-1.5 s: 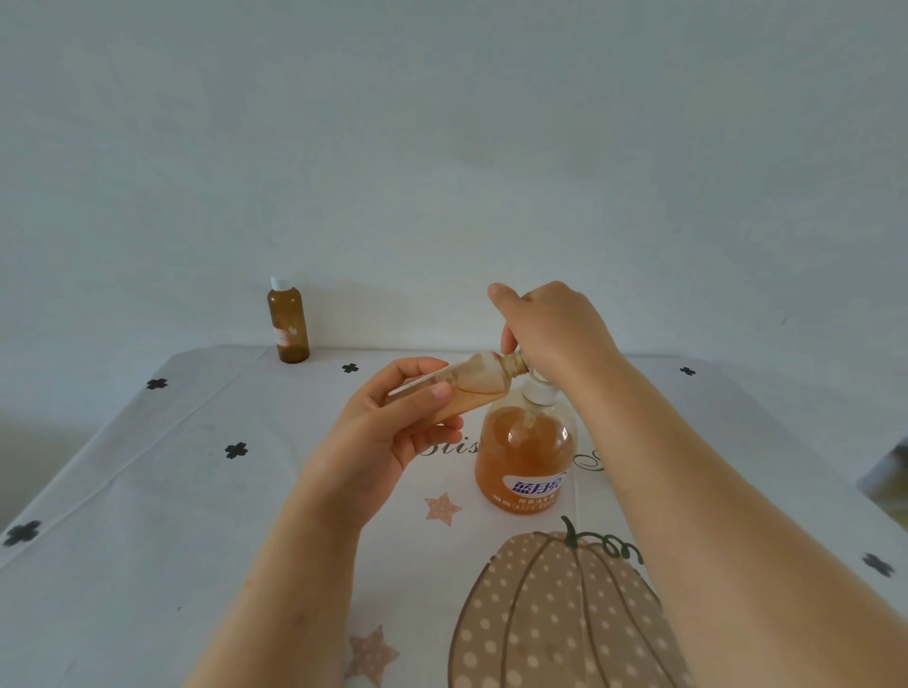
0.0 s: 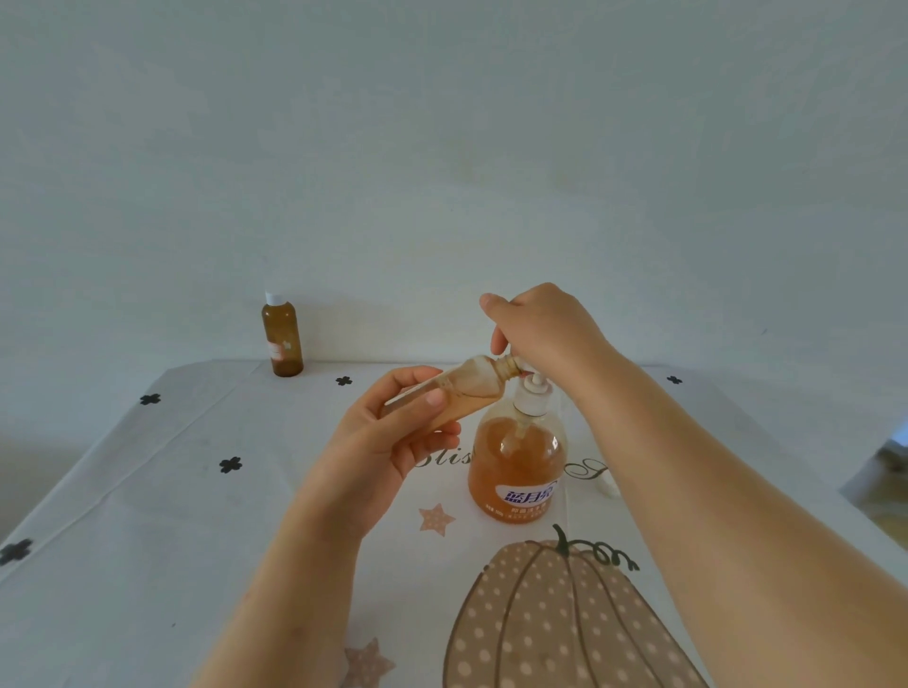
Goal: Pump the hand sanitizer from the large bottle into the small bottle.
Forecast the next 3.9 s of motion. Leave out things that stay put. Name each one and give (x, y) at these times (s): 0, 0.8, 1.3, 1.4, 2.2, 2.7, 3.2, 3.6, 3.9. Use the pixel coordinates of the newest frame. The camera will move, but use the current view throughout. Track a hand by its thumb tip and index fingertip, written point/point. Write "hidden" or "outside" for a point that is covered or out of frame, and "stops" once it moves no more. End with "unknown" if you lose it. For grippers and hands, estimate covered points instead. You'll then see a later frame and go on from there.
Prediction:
right hand: (492, 295)/(494, 348) (497, 310)/(498, 358) (508, 303)/(504, 342) (505, 310)/(501, 345) (492, 323)/(500, 357) (490, 305)/(498, 354) (493, 313)/(499, 353) (497, 319)/(498, 360) (493, 301)/(501, 344)

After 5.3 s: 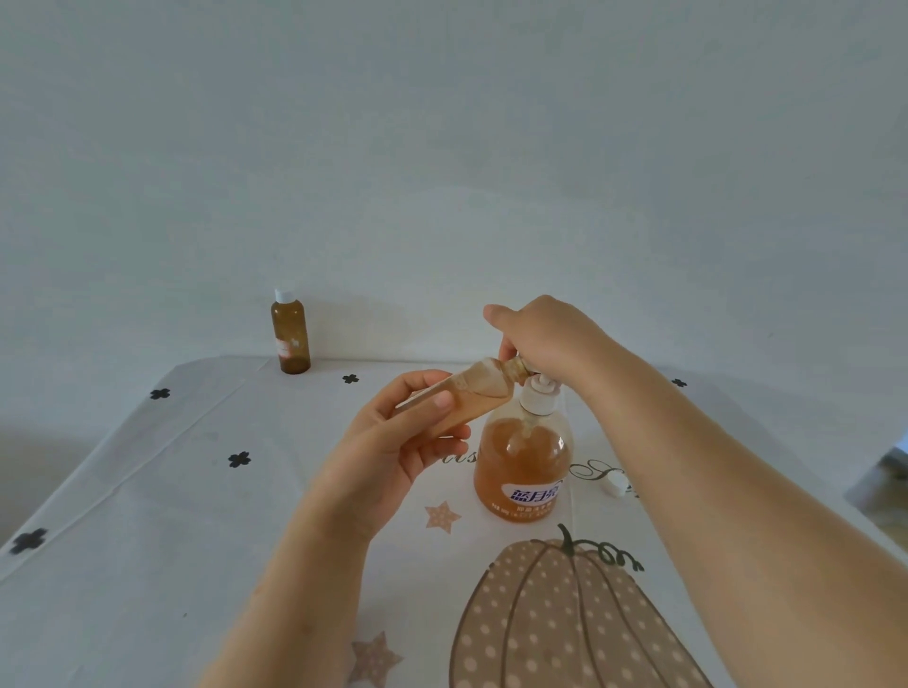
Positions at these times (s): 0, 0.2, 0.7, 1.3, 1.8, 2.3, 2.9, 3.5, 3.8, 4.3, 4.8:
right hand: (491, 304)/(502, 354) (487, 304)/(499, 355) (497, 308)/(505, 357) (500, 302)/(508, 349) (502, 305)/(508, 356) (503, 305)/(510, 345) (495, 312)/(499, 356) (491, 324)/(495, 363) (494, 304)/(501, 353) (499, 314)/(506, 359) (496, 314)/(501, 360)

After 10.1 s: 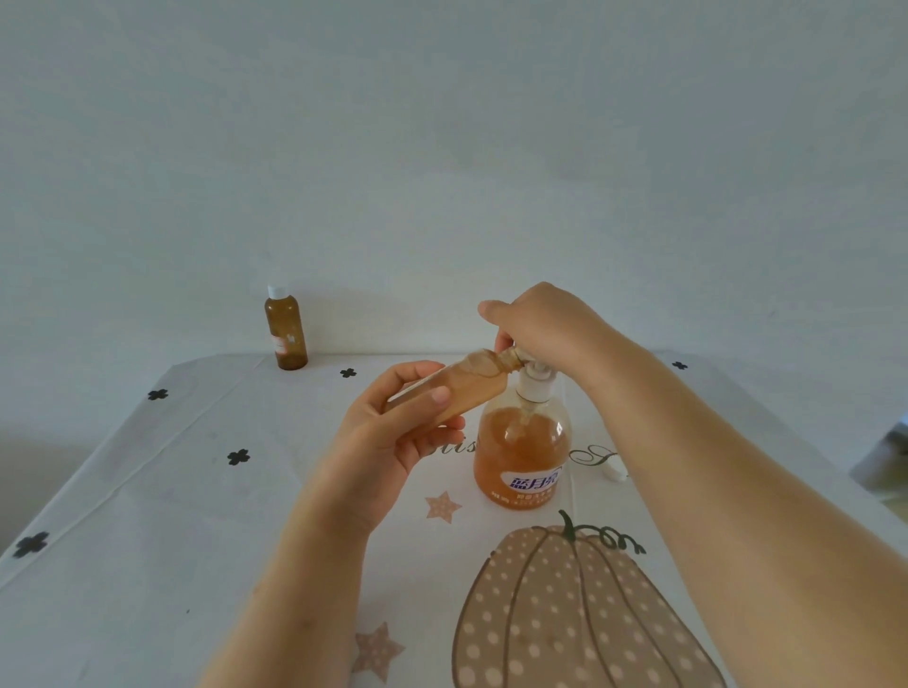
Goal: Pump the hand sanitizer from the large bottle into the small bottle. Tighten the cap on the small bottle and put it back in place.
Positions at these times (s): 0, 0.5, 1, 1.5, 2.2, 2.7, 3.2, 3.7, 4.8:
small clear plastic bottle: (457, 389) (454, 389) (456, 390) (456, 388) (456, 392) (450, 388) (424, 378) (478, 445) (577, 512)
left hand: (448, 395)/(450, 376) (443, 398)/(448, 377) (444, 396)/(448, 375) (446, 395)/(451, 376) (447, 402)/(451, 379) (442, 400)/(445, 376) (411, 387)/(417, 364) (469, 461)/(481, 423) (603, 545)/(568, 485)
right hand: (484, 302)/(494, 347) (491, 310)/(500, 352) (491, 307)/(503, 347) (490, 299)/(497, 346) (495, 309)/(504, 348) (521, 263)/(505, 323) (544, 285)/(537, 289) (532, 412)/(518, 408) (665, 443)/(642, 430)

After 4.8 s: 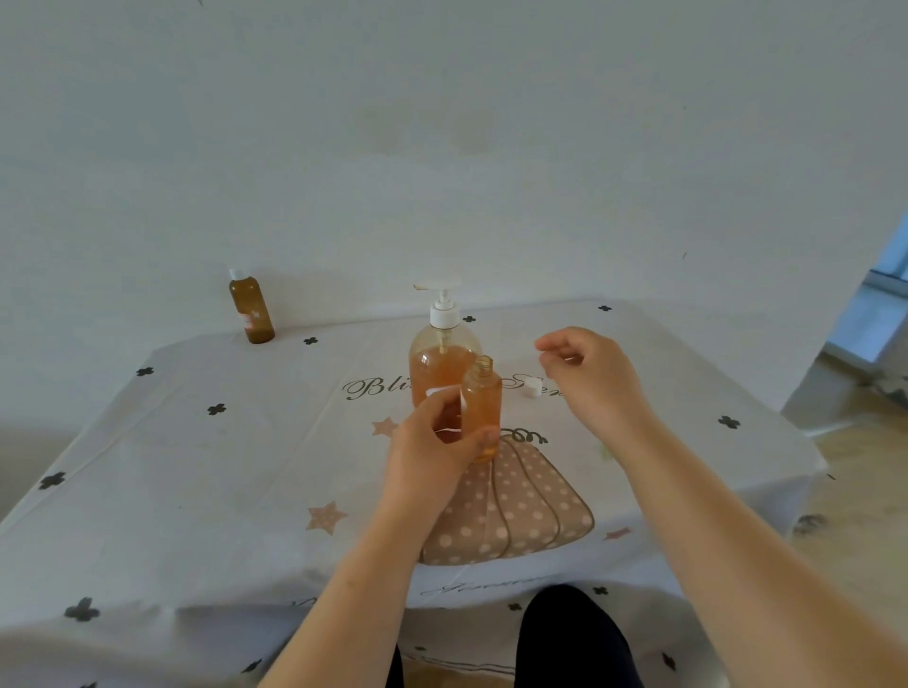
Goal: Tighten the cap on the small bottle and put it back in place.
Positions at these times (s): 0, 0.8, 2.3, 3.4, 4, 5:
small clear plastic bottle: (481, 410) (482, 411) (483, 410) (481, 412) (482, 412) (337, 342)
small white screw cap: (533, 386) (532, 386) (483, 369) (479, 370) (481, 367) (332, 296)
left hand: (499, 430)/(475, 392) (499, 430)/(474, 391) (496, 438)/(476, 400) (493, 437)/(472, 400) (494, 438)/(471, 403) (345, 362)/(340, 338)
right hand: (550, 352)/(532, 344) (538, 382)/(522, 374) (475, 369)/(458, 373) (469, 368)/(467, 367) (461, 368)/(484, 375) (369, 349)/(347, 337)

